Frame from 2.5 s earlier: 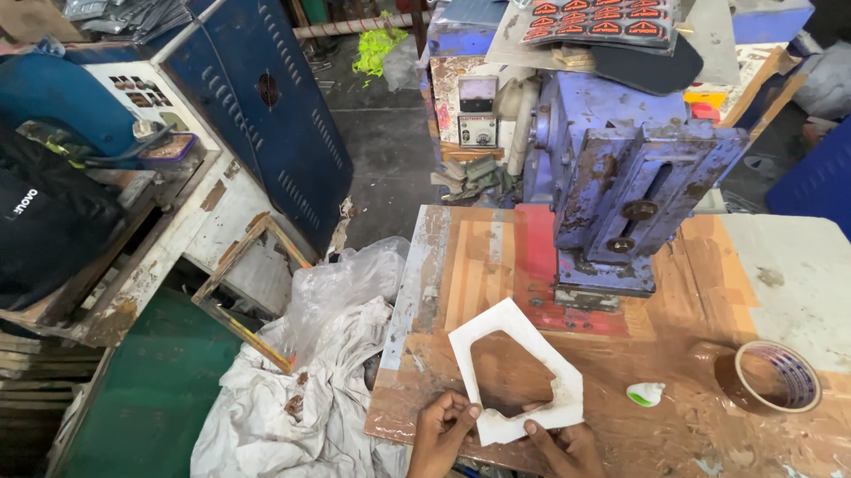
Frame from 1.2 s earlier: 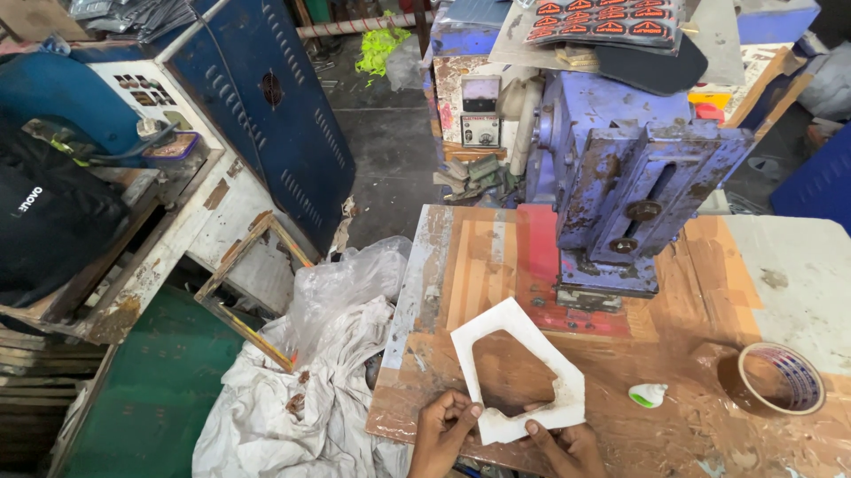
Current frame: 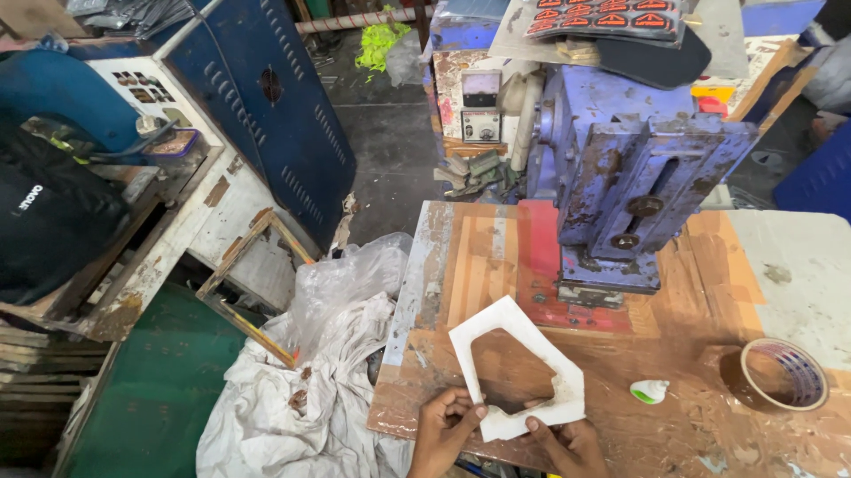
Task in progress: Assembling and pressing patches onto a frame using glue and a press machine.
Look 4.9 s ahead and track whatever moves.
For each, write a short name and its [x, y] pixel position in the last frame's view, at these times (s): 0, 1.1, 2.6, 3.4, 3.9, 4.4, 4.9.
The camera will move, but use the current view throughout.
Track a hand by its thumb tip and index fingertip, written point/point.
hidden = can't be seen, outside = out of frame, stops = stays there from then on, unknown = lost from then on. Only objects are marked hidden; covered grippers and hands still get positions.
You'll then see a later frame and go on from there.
right hand: [532, 423]/[529, 408] [532, 430]/[535, 402] [536, 423]/[537, 398] [539, 420]/[540, 390] [541, 425]/[543, 396] [540, 421]/[543, 392] [522, 424]/[521, 396]

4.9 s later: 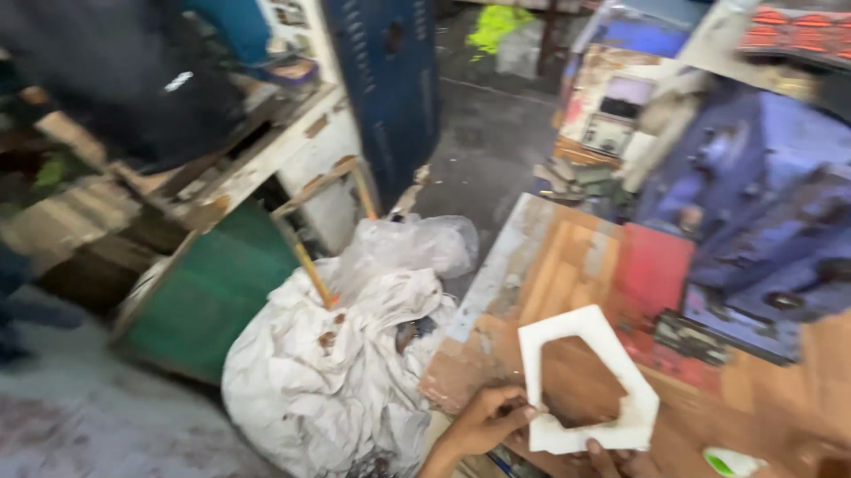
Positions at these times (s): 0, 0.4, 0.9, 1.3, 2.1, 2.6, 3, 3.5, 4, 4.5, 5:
white polygonal cut-out frame: [585, 381] [584, 389] [578, 389] [582, 390] [586, 392] [575, 389] [579, 392] [587, 366] [574, 420] [578, 396] [578, 396]
left hand: [532, 414]/[537, 414] [537, 412]/[543, 414] [532, 415]/[537, 416] [535, 416]/[542, 416] [539, 417]/[545, 418] [525, 398]/[529, 365] [493, 351]/[494, 351] [477, 300]/[449, 260] [523, 401]/[523, 403] [520, 359]/[515, 381] [518, 357]/[519, 380]
right hand: [564, 444]/[571, 418] [589, 457]/[605, 431] [578, 448]/[589, 420] [587, 454]/[595, 431] [591, 461]/[607, 431] [588, 454]/[599, 429] [588, 453]/[601, 426] [594, 435]/[596, 418] [588, 464]/[597, 441] [590, 459]/[600, 436] [588, 459]/[601, 435]

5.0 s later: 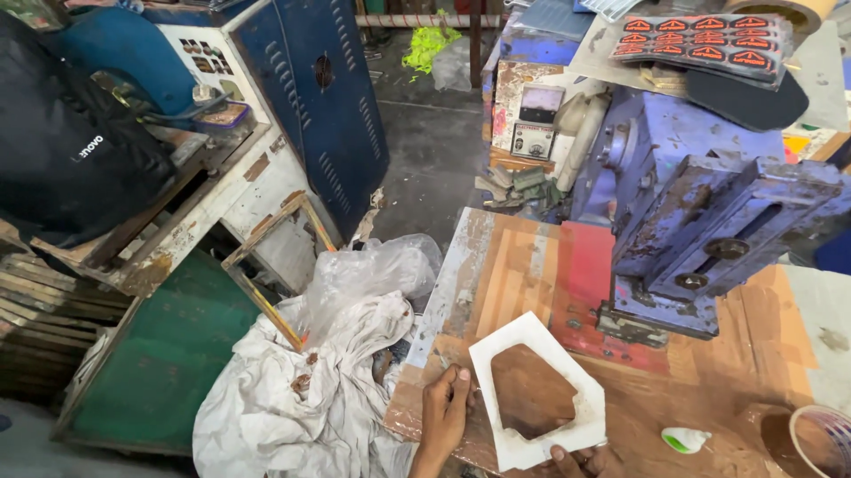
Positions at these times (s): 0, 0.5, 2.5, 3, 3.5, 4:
left hand: [465, 370]/[472, 393] [481, 365]/[388, 311] [507, 415]/[505, 400] [506, 417]/[503, 390] [509, 412]/[504, 384] [505, 411]/[501, 382]

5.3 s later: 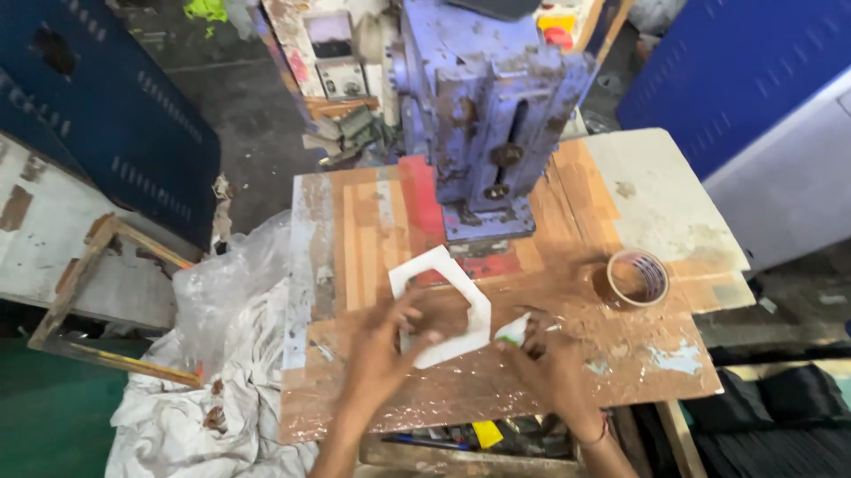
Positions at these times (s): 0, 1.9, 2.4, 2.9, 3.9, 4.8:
white polygonal cut-out frame: [441, 307] hidden [449, 288] stops
small white and green glue bottle: [513, 332] outside outside hidden hidden hidden
roll of glossy brown packing tape: [633, 279] [633, 279] [633, 279] [633, 279] [638, 175] [631, 186]
left hand: [436, 340]/[418, 291] outside [345, 159]/[321, 127] [433, 366]/[413, 324] [443, 337]/[422, 308] [441, 337]/[417, 302]

